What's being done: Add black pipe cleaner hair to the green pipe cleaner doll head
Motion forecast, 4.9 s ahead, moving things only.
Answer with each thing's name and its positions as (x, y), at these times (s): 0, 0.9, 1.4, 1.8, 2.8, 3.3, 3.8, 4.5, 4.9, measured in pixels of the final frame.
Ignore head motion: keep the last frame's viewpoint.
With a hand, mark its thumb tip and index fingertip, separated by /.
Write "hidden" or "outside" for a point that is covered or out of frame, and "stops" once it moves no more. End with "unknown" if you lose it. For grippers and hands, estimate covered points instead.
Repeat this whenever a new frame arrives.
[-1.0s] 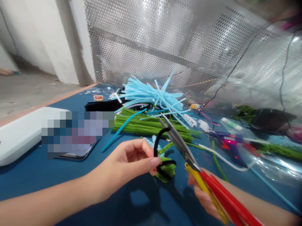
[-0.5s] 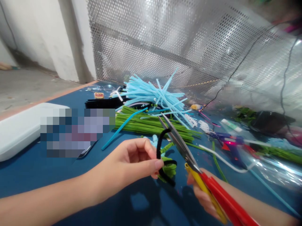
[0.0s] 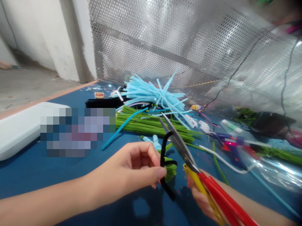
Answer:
red and yellow scissors: (195, 171) (193, 166) (189, 163) (186, 162) (189, 168) hidden hidden (192, 161) (207, 164)
short black pipe cleaner: (162, 164) (158, 154) (158, 159) (155, 156) (155, 160) (148, 160) (151, 164) (150, 163) (149, 161)
left hand: (169, 170)/(155, 172) (167, 157)/(161, 152) (166, 156)/(159, 159) (160, 150)/(154, 154) (162, 147)/(154, 157) (161, 147)/(153, 155) (162, 153)/(158, 163) (160, 150)/(154, 163) (160, 148)/(153, 162)
right hand: (194, 175)/(190, 190) (178, 172)/(188, 192) (175, 171)/(187, 196) (174, 167)/(187, 185) (184, 181)/(193, 200) unknown

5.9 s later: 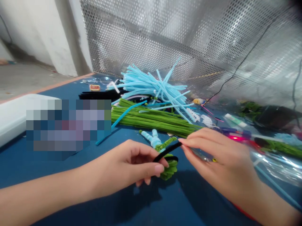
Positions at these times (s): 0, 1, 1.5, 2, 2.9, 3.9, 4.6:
short black pipe cleaner: (160, 156) (171, 196) (165, 211) (175, 213) (171, 179) (165, 187) (167, 181)
blue hot glue gun: (236, 136) (236, 136) (236, 136) (236, 136) (238, 133) hidden (235, 128)
left hand: (167, 168)/(169, 170) (164, 212)/(174, 212) outside (166, 222)/outside (154, 179)/(150, 175) (154, 189)/(150, 183) (155, 185)/(150, 182)
right hand: (185, 146)/(181, 148) (184, 212)/(177, 205) (166, 220)/(169, 218) (194, 225)/(196, 224) (230, 138)/(231, 138) unknown

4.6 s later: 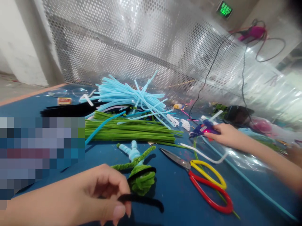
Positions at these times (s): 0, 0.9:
short black pipe cleaner: (140, 199) (114, 195)
left hand: (125, 208)/(123, 204) (122, 218)/outside
right hand: (204, 133)/(205, 133) (201, 136)/(203, 144)

